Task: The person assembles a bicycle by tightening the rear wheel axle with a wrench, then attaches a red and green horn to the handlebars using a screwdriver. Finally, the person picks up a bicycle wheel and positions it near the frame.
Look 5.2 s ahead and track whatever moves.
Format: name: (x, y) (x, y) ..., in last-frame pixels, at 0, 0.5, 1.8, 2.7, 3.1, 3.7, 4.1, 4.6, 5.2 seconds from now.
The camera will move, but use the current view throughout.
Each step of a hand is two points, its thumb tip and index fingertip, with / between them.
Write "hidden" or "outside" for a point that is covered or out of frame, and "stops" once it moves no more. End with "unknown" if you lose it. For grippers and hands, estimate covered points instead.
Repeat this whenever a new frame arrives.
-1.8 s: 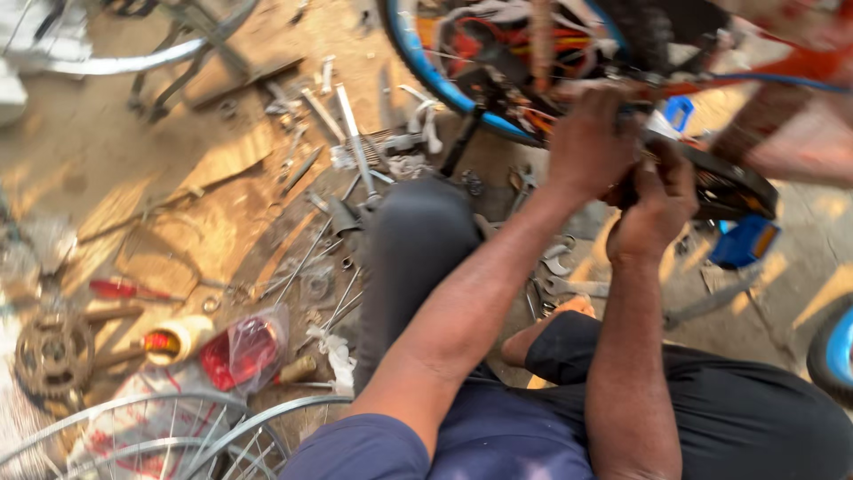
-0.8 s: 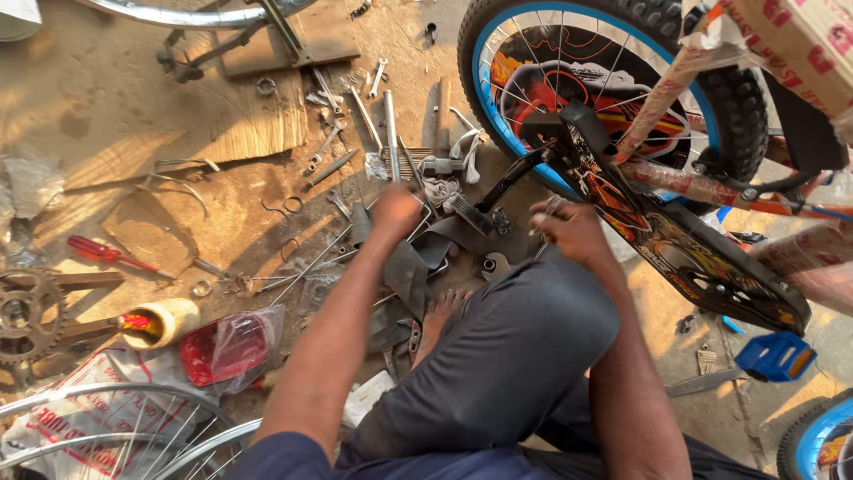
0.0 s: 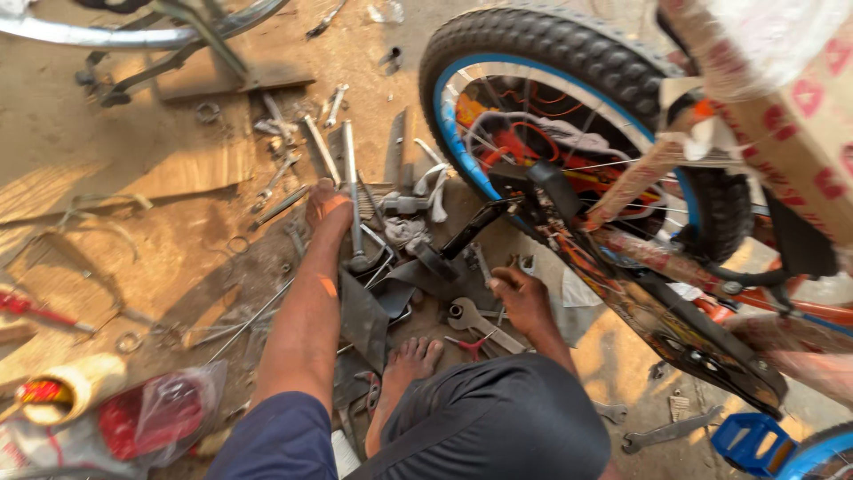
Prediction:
long double-ended ring spanner: hidden hidden (684, 336) (851, 284) outside outside outside outside outside
small steel spanner: (504, 300) (541, 279) hidden hidden hidden hidden hidden hidden hidden
left hand: (342, 191)/(336, 194) (347, 187)/(330, 183) (686, 336)/(703, 341) outside outside outside outside outside outside
right hand: (493, 282)/(495, 272) (500, 292)/(501, 281) (684, 343)/(673, 322) (841, 290)/(831, 287) outside outside outside outside outside

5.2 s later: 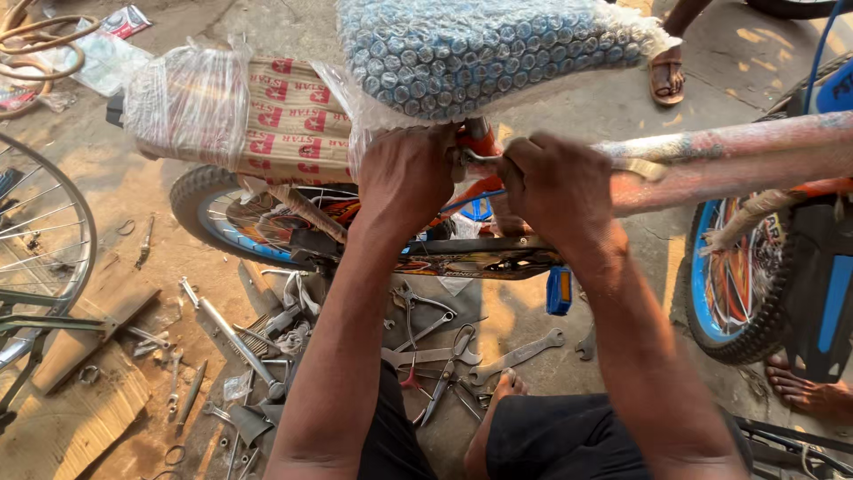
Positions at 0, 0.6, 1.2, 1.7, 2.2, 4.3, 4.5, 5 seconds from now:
long double-ended ring spanner: (560, 163) (554, 184) (594, 126) (544, 158) (507, 202) hidden hidden (459, 404)
silver combination wrench: (429, 303) (429, 303) (429, 303) (429, 303) (429, 303) hidden (428, 299) (449, 315)
left hand: (459, 155)/(462, 137) (464, 117)/(465, 112) (447, 97)/(457, 91) (451, 153)/(464, 114) (458, 112)/(462, 122) (459, 132)/(441, 151) (482, 141)/(442, 173) (463, 123)/(479, 101)
right hand: (501, 163)/(521, 171) (497, 169)/(511, 173) (510, 118)/(533, 119) (504, 124)/(512, 128) (494, 176)/(500, 195) (434, 333)/(434, 324) (421, 329)/(424, 323) (494, 336)/(495, 334)

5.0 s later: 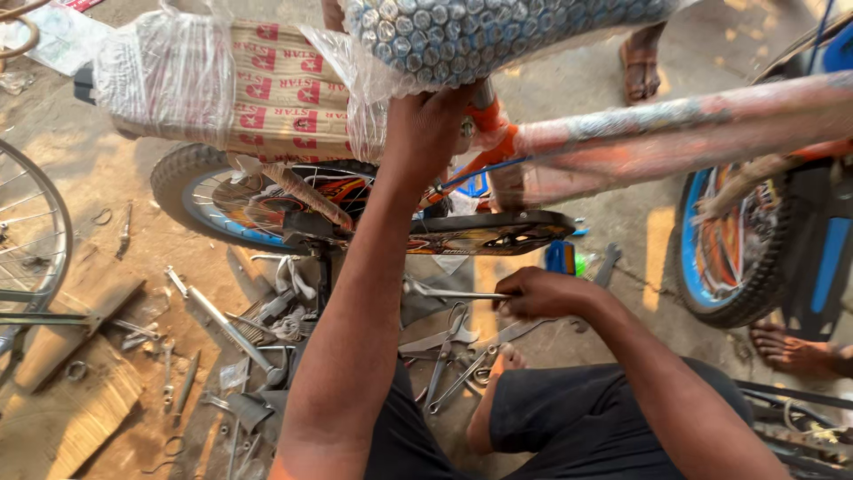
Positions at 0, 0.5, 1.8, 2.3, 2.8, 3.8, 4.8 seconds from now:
red and green bulb horn: (573, 269) (573, 269) (573, 269) (573, 269) (558, 280) (575, 276) (423, 241)
clear plastic horn bag: (554, 285) (554, 285) (554, 285) (554, 285) (558, 281) (578, 267) (428, 223)
silver combination wrench: (461, 293) (523, 156) (575, 113) (450, 319) (457, 301) stops
left hand: (470, 96)/(486, 72) (447, 80)/(460, 69) (473, 77)/(471, 119) unknown
right hand: (499, 313)/(499, 311) (544, 171)/(551, 176) (555, 101)/(566, 109) (467, 331)/(466, 317) (526, 286)/(560, 284) (608, 246)/(602, 232) (505, 220)/(502, 199)

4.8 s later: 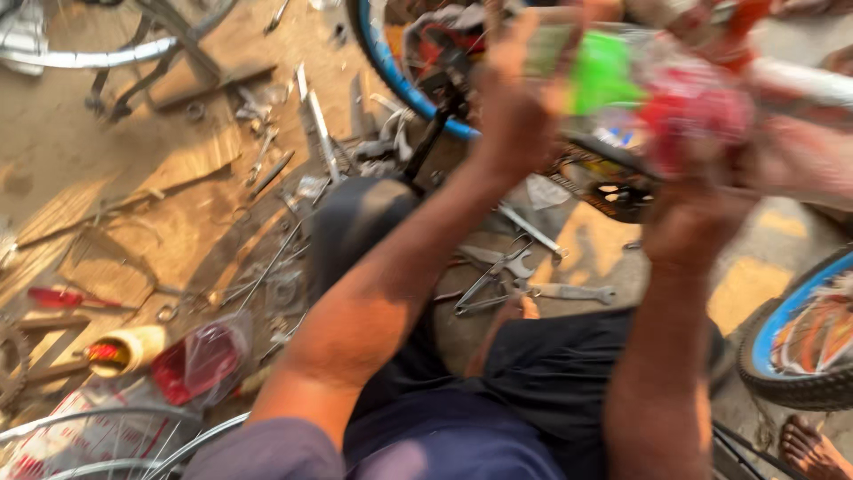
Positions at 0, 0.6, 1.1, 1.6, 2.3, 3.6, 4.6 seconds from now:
red and green bulb horn: (646, 91) (312, 112) (268, 193) (312, 159) (627, 211) (769, 141) (751, 202)
red-handled screwdriver: (77, 299) (77, 299) (74, 298) (95, 287) (384, 81) (780, 317) (839, 289)
clear plastic horn bag: (644, 88) (303, 110) (263, 195) (301, 163) (621, 209) (781, 145) (765, 198)
left hand: (594, 55)/(598, 17) (271, 69)/(256, 89) (144, 288)/(123, 293) (133, 288)/(134, 298) outside (660, 194)/(662, 139) (682, 232)/(664, 170)
right hand: (695, 144)/(707, 121) (393, 77)/(395, 76) (302, 166)/(307, 163) (356, 143)/(362, 141) (706, 194)/(705, 184) (738, 253)/(724, 240) (759, 259)/(783, 225)

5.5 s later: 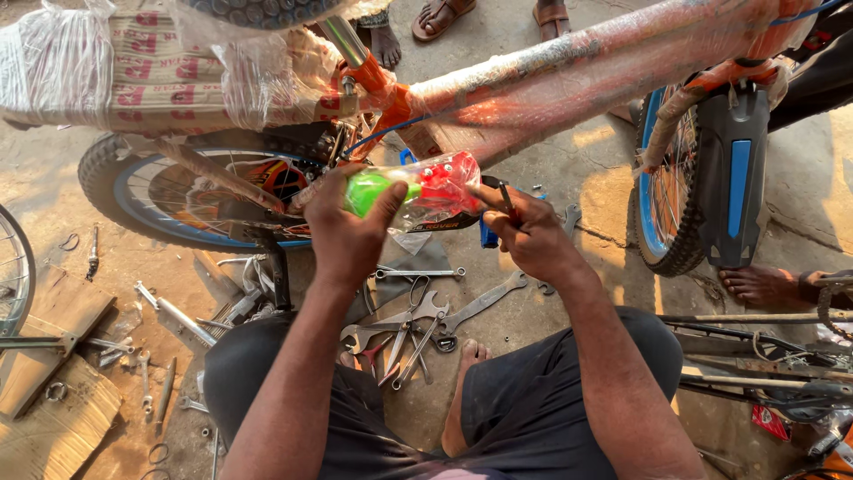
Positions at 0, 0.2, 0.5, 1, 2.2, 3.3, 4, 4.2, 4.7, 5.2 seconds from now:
red and green bulb horn: (413, 191) (421, 196) (441, 200) (460, 184) (439, 263) (364, 237) (374, 243) (373, 240) (372, 242) (377, 247)
red-handled screwdriver: (508, 213) (528, 222) (544, 219) (546, 208) (513, 226) (489, 255) (500, 252) (500, 249) (500, 254) (533, 218)
clear plastic horn bag: (416, 192) (423, 196) (442, 200) (454, 192) hidden (340, 316) stops
left hand: (400, 186)/(368, 172) (411, 195)/(388, 182) (408, 194)/(405, 187) (391, 189)/(378, 181) (445, 251)/(464, 236) (386, 218)/(386, 188) (400, 236)/(401, 207) (399, 230)/(398, 203) (401, 239)/(402, 204) (405, 233)/(402, 211)
right hand: (483, 217)/(469, 188) (493, 213)/(482, 205) (520, 217)/(496, 206) (515, 187)/(517, 181) (478, 216)/(474, 204) (501, 273)/(498, 250) (510, 268)/(502, 249) (516, 266)/(508, 246) (516, 270)/(502, 247) (497, 222)/(503, 221)

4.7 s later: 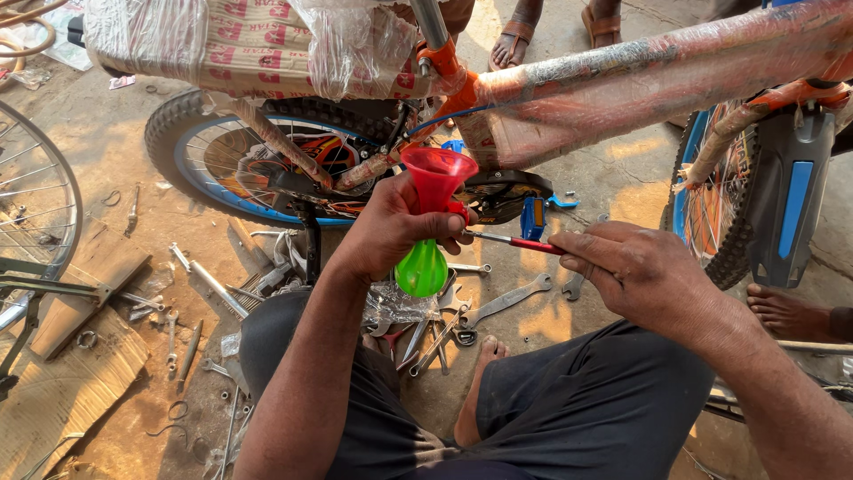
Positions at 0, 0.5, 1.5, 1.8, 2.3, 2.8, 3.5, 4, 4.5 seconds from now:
red and green bulb horn: (429, 223) (427, 230) (472, 233) (474, 229) (472, 227) (479, 233) (479, 242) (477, 238) (468, 233)
red-handled screwdriver: (553, 248) (589, 216) (556, 214) (538, 223) (540, 225) (555, 230) (562, 230) (546, 252) (562, 237)
left hand: (460, 222)/(460, 190) (458, 218)/(454, 198) (493, 208)/(493, 202) (485, 194)/(491, 197) (484, 198)/(489, 189) (491, 204)/(494, 195) (504, 225)/(502, 209) (499, 223)/(499, 204) (492, 221)/(488, 192)
right hand: (568, 266)/(555, 242) (551, 217)/(557, 216) (527, 223)/(530, 215) (504, 225)/(508, 224) (507, 226)/(502, 223) (514, 227)/(515, 221) (532, 221)/(526, 215) (517, 212)/(509, 201) (519, 219)/(511, 208)

